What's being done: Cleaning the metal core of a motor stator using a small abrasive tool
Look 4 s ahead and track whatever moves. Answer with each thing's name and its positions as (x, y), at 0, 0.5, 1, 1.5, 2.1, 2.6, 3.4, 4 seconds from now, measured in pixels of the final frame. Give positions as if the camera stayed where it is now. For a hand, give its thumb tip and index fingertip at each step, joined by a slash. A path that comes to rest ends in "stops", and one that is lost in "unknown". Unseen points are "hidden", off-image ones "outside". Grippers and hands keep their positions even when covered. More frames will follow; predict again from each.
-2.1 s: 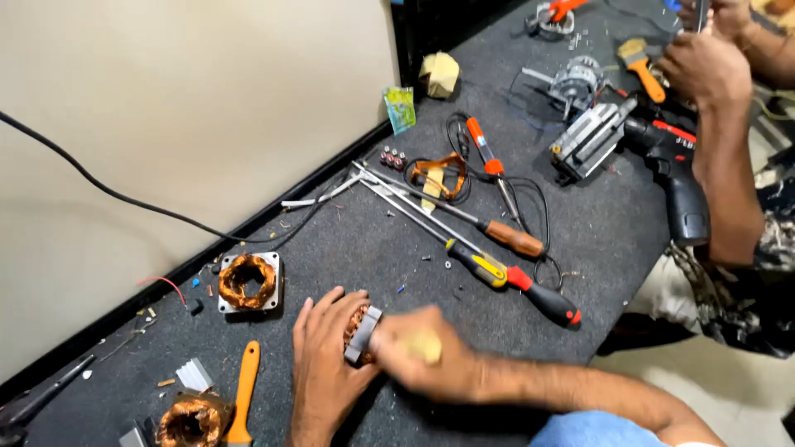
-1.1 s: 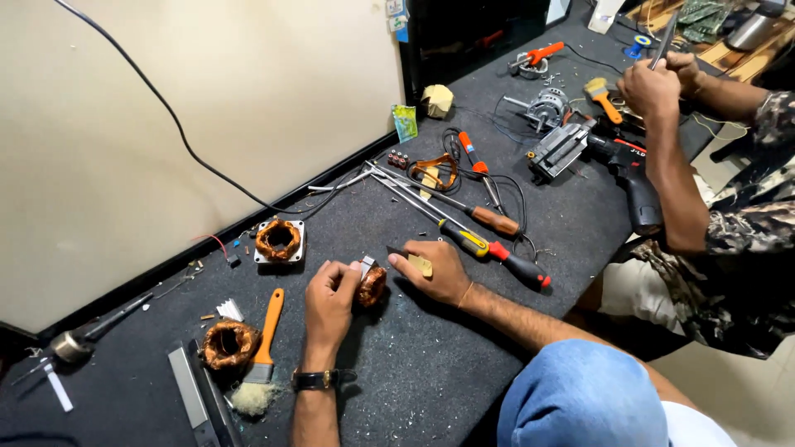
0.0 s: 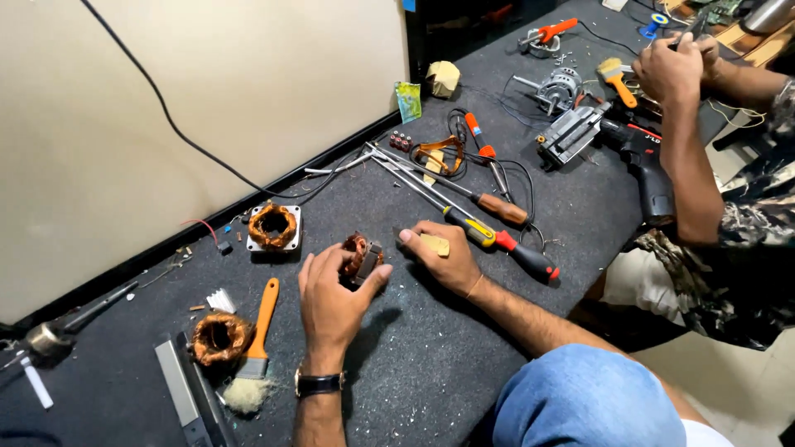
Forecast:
copper-wound motor stator: (361, 261) (355, 231) (369, 248) (353, 258) (374, 256) stops
scraper blade with yellow taped handle: (427, 242) (444, 227) (442, 234) (440, 233) (421, 228) (420, 238) (411, 252) (415, 253)
left hand: (393, 269)/(360, 262) (368, 240)/(360, 227) (382, 272)/(358, 261) (387, 282)/(335, 233) (391, 265)/(374, 231) (383, 261)/(371, 230) stops
right hand: (399, 234)/(405, 250) (426, 213)/(420, 236) (416, 228)/(414, 237) (415, 229)/(418, 242) (393, 231)/(405, 249) (395, 236)/(405, 258) (386, 245)/(399, 268) (389, 244)/(398, 267)

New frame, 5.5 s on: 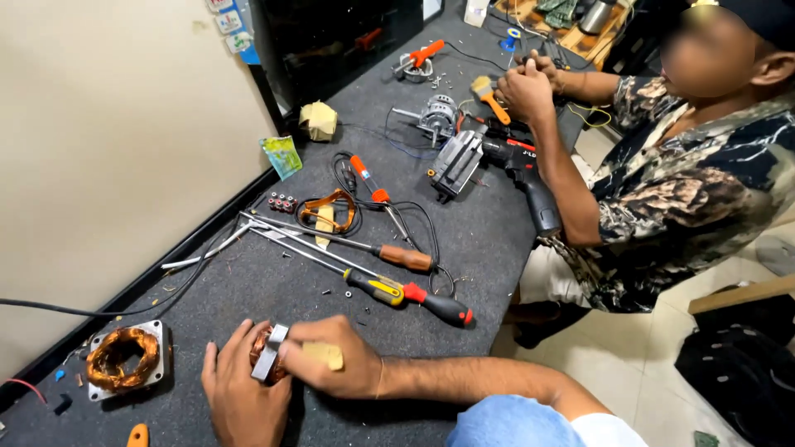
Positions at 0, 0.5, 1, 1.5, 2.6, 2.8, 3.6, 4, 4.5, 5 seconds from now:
scraper blade with yellow taped handle: (313, 353) (312, 353) (315, 348) (311, 359) (326, 346) (322, 359) (321, 348) (321, 333) (325, 343) (322, 353)
right hand: (282, 350)/(310, 365) (279, 351)/(303, 370) (283, 346)/(300, 367) (281, 358)/(304, 375) (288, 350)/(300, 364) (279, 349)/(302, 371) (285, 345)/(305, 370) (287, 334)/(306, 355) (287, 340)/(297, 361) (282, 350)/(296, 375)

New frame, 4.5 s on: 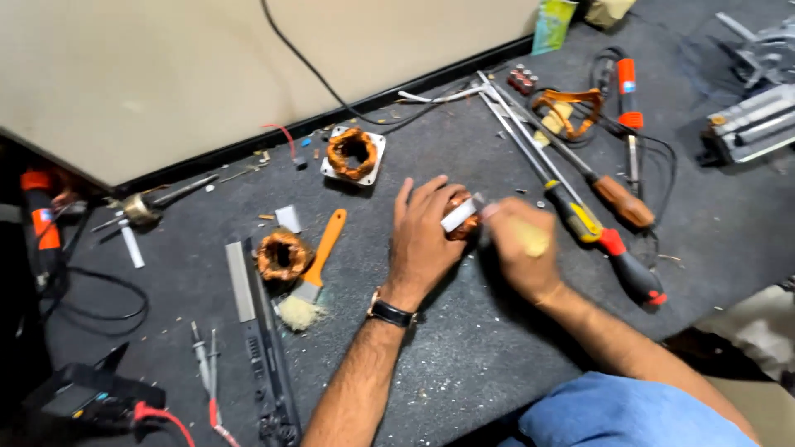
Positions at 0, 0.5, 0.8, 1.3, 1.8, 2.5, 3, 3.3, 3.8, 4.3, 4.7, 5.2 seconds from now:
scraper blade with yellow taped handle: (520, 231) (516, 238) (498, 248) (515, 237) (529, 217) (526, 220) (522, 227) (503, 241) (513, 232) (523, 228) (507, 236) (510, 232)
left hand: (473, 227)/(466, 193) (474, 229)/(467, 192) (474, 230)/(467, 191) (471, 229)/(466, 191) (473, 228)/(464, 189) (474, 228)/(466, 189) (470, 227)/(466, 189) (472, 226)/(467, 186) (474, 225)/(467, 189) (469, 229)/(467, 192) (467, 228)/(462, 190) (470, 226)/(457, 173)
right hand: (487, 208)/(486, 232) (482, 215)/(482, 242) (472, 225)/(478, 257) (468, 216)/(475, 242) (497, 198)/(502, 228) (495, 200)/(501, 230) (495, 207)/(497, 236) (470, 222)/(477, 251) (479, 213)/(486, 241) (488, 216)/(481, 214) (471, 217)/(479, 247) (477, 213)/(482, 240)

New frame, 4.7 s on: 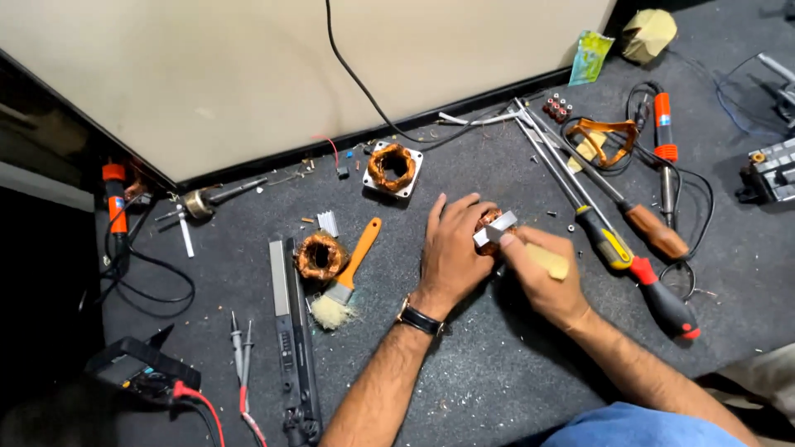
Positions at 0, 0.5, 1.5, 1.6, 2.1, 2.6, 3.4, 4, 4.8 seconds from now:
scraper blade with yellow taped handle: (537, 255) (540, 251) (563, 234) (549, 252) (543, 254) (541, 254) (559, 241) (558, 239) (553, 247)
left hand: (497, 245)/(495, 208) (500, 243)/(490, 191) (504, 245)/(496, 195) (501, 245)/(495, 194) (505, 244)/(495, 194) (504, 244)/(494, 195) (508, 243)/(493, 191) (508, 242)/(494, 188) (502, 244)/(490, 185)
right hand: (503, 234)/(509, 263) (508, 230)/(512, 257) (534, 217)/(539, 243) (517, 228)/(518, 257) (513, 231)/(517, 261) (506, 231)/(516, 262) (526, 220)/(530, 248) (529, 216)/(536, 243) (521, 225)/(526, 256)

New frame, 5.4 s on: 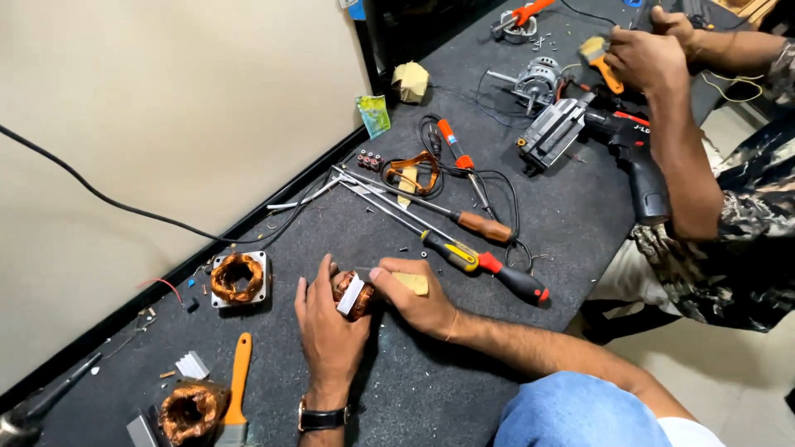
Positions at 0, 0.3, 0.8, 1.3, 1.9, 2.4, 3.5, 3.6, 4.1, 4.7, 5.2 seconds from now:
scraper blade with yellow taped handle: (401, 282) (401, 286) (398, 298) (396, 305) (403, 278) (402, 289) (407, 285) (402, 297) (391, 307) (407, 288) (400, 306)
left hand: (372, 300)/(329, 257) (374, 304)/(327, 257) (371, 297)/(325, 257) (368, 298)/(321, 257) (374, 300)/(318, 254) (368, 297)/(316, 256) stops
right hand: (373, 271)/(393, 295) (375, 274)/(396, 298) (369, 288)/(387, 311) (364, 296)/(383, 318) (374, 267)/(395, 292) (373, 278)/(394, 303) (377, 275)/(389, 300) (370, 288)/(381, 315) (357, 295)/(371, 318) (377, 276)/(389, 302) (365, 292)/(378, 318)

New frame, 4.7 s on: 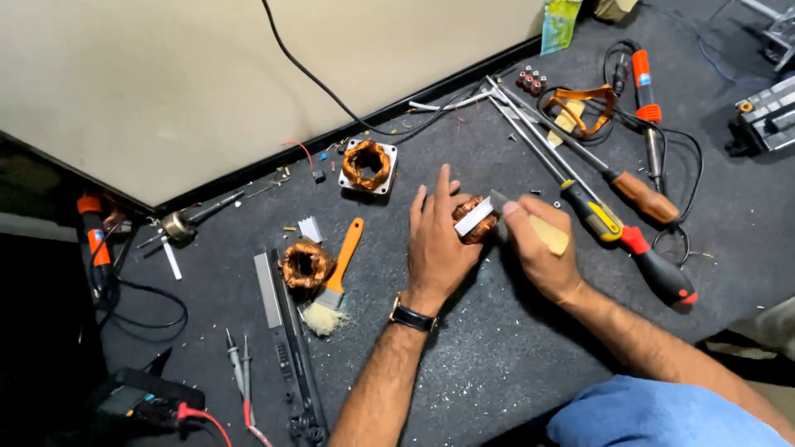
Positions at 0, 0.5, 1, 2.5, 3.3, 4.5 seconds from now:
scraper blade with yellow taped handle: (539, 228) (527, 244) (522, 250) (538, 227) (518, 253) (539, 234)
right hand: (511, 206)/(514, 236) (493, 218)/(498, 247) (490, 226)/(493, 252) (505, 208)/(509, 238) (481, 233)/(488, 262) (496, 213)/(500, 237)

